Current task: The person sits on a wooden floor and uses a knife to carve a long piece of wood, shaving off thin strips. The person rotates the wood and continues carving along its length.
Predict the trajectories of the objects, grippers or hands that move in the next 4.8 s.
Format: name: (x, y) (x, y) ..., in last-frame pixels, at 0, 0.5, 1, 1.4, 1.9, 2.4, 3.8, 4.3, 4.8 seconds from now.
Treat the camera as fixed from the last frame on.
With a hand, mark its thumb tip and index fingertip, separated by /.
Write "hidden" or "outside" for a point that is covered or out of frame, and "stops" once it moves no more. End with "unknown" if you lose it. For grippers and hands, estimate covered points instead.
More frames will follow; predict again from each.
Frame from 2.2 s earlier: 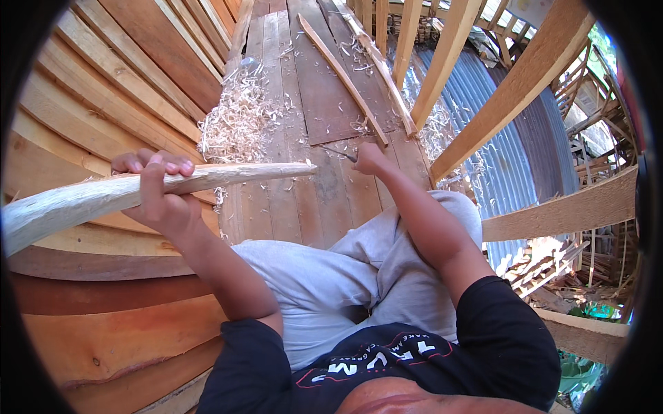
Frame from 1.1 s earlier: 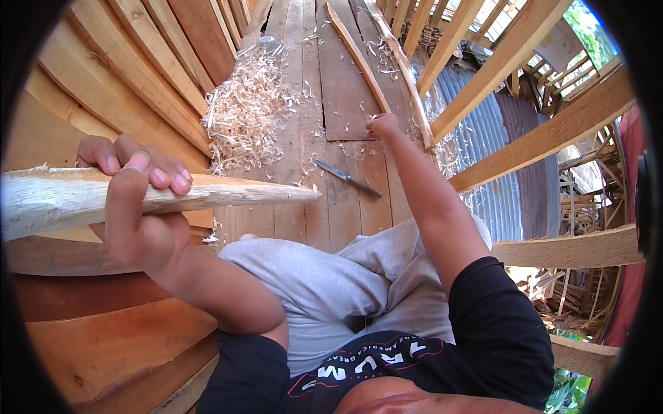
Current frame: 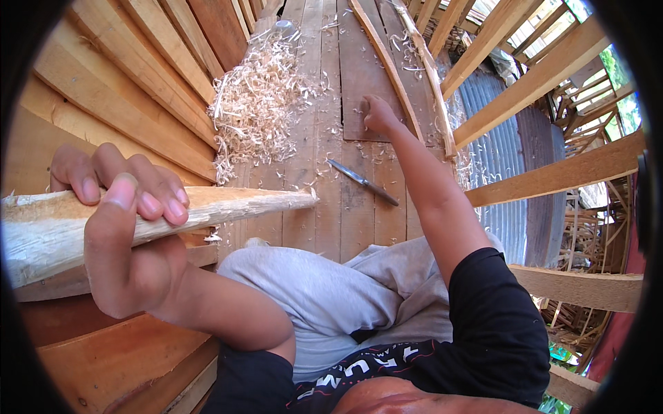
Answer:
long pale carved wooden stick: (150, 213) (151, 208) (146, 213) (141, 213) (141, 220) (143, 215) (151, 212) (158, 209) (168, 207)
left hand: (117, 191)/(91, 178) (120, 175)/(95, 166) (122, 173)/(101, 166) (120, 172)/(99, 165) (122, 178)/(97, 168) (118, 176)/(96, 168) (125, 178)/(103, 169) (121, 178)/(101, 171) (126, 181)/(107, 168)
right hand: (371, 115)/(363, 99) (369, 138)/(360, 130) (368, 132)/(364, 122) (365, 159)/(355, 149) (381, 144)/(385, 133) (358, 147)/(384, 138) (327, 102)/(330, 90) (418, 127)/(420, 115) (427, 138)/(426, 126)

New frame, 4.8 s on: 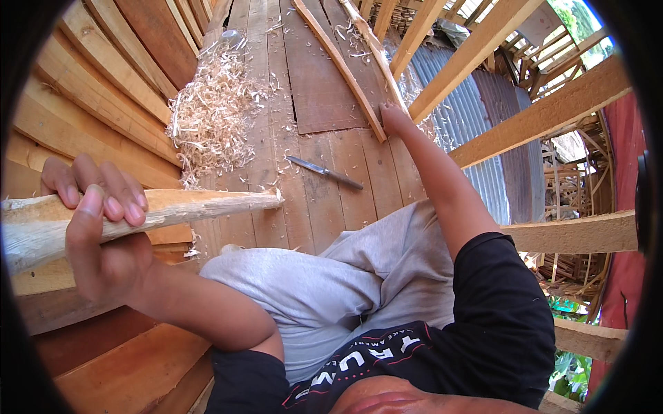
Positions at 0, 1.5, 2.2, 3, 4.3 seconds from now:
long pale carved wooden stick: (126, 215) (122, 212) (116, 220) hidden (109, 220)
right hand: (387, 119)/(385, 108) (390, 86)/(391, 81) (278, 111)/(277, 118) (317, 113)/(327, 104) (291, 139)/(290, 141)

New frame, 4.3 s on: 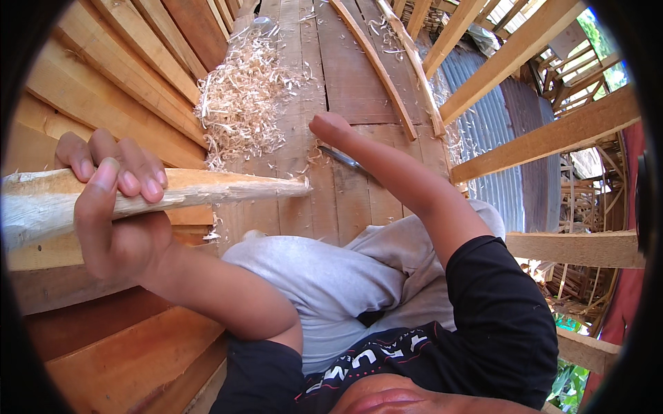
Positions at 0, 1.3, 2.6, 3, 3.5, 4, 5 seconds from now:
long pale carved wooden stick: (140, 193) hidden (151, 197) (217, 147) (258, 127) (247, 149) (238, 154)
knife with dark handle: (351, 164) (351, 164) (373, 141) (377, 116) (346, 114) (362, 125) (368, 112)
right hand: (321, 130)/(320, 131) (314, 120)/(315, 120) (389, 153)/(391, 153) (380, 125)/(382, 118) (353, 126)/(357, 120) (369, 133)/(365, 133) (365, 105)/(377, 131)

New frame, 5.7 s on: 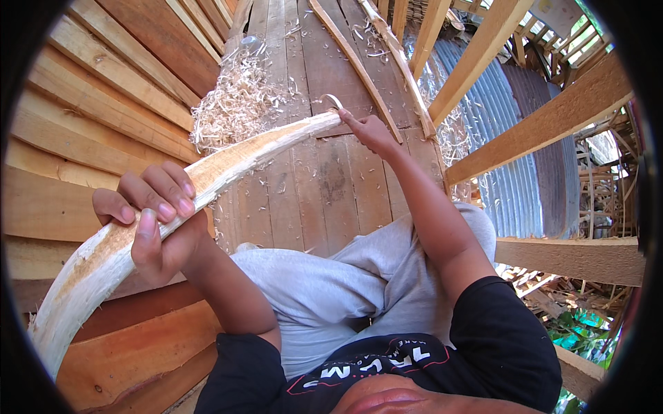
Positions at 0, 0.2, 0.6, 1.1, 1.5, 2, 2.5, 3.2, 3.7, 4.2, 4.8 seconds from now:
long pale carved wooden stick: (164, 206) (163, 207) (162, 218) (161, 217) (174, 186) (174, 179) (159, 135) (204, 46) (218, 42) (211, 62) (234, 39)
knife with dark handle: (350, 118) (349, 115) (382, 112) (350, 104) (343, 113) (328, 143) (316, 137) (310, 130) (296, 115) (303, 118) (338, 147)
left hand: (146, 221)/(126, 214) (146, 223)/(125, 215) (145, 233)/(121, 221) (146, 234)/(120, 222) (176, 175)/(151, 167) (172, 159)/(151, 155) (158, 107)/(141, 113) (220, 16)/(206, 16) (234, 10)/(210, 12) (216, 23)/(198, 24) (252, 1)/(216, 1)
right hand: (341, 113)/(365, 135) (345, 109)/(367, 133) (385, 96)/(387, 121) (348, 98)/(345, 113) (342, 116)/(341, 118) (322, 150)/(326, 150) (320, 144)/(323, 143) (319, 123)/(315, 148) (305, 108)/(305, 126) (312, 120)/(309, 129) (339, 144)/(333, 158)

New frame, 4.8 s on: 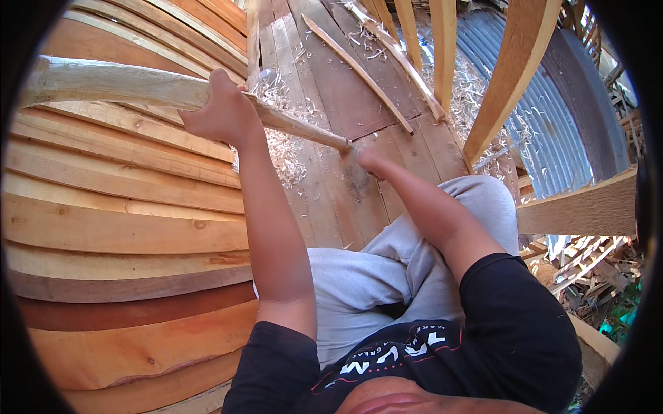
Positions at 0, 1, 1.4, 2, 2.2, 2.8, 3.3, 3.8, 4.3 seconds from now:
long pale carved wooden stick: (221, 99) (222, 94) (216, 97) (225, 104) (222, 105) (235, 92) (232, 92) (221, 106) (218, 115)
knife with dark handle: (355, 150) (306, 126) (305, 128) (342, 139) (313, 133) (347, 139) (345, 140) (320, 135) (300, 131)
left hand: (219, 72)/(200, 77) (221, 69)/(200, 71) (212, 74)/(189, 76) (216, 75)/(184, 86) (215, 76)/(180, 88) (230, 64)/(197, 73) (226, 64)/(191, 75) (216, 79)/(182, 91) (213, 88)/(177, 103)
right hand: (354, 147)/(355, 160) (316, 122)/(323, 144) (318, 125)/(323, 148) (344, 132)/(349, 149) (316, 124)/(321, 144) (345, 135)/(346, 152) (351, 143)/(349, 160) (327, 133)/(327, 150) (307, 128)/(312, 139)

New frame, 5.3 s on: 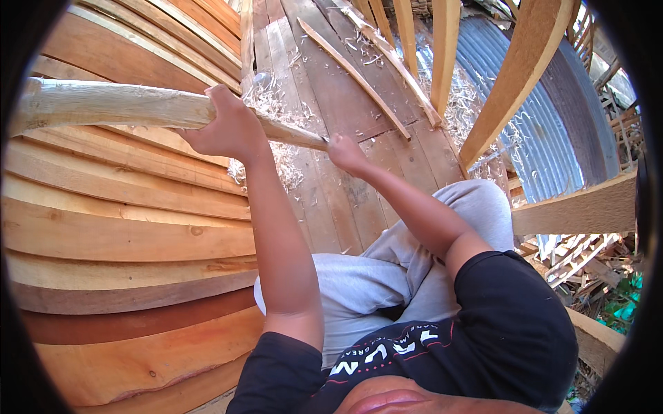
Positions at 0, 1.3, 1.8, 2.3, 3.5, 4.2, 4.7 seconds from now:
long pale carved wooden stick: (223, 116) (226, 118) (230, 119) (217, 166) (212, 173) (221, 180) (223, 191)
knife with dark handle: (327, 142) (344, 144) (338, 143) (302, 156) (326, 152) (342, 151) (310, 160)
left hand: (218, 90)/(177, 102) (214, 88)/(195, 99) (216, 83)/(186, 103) (192, 153)/(175, 165) (201, 161)/(188, 147) (224, 184)/(209, 180) (237, 208)/(220, 201)
right hand: (332, 137)/(334, 148) (347, 146)/(350, 151) (339, 142)/(342, 155) (312, 145)/(322, 161) (329, 148)/(339, 162) (344, 148)/(351, 159) (321, 149)/(333, 167)

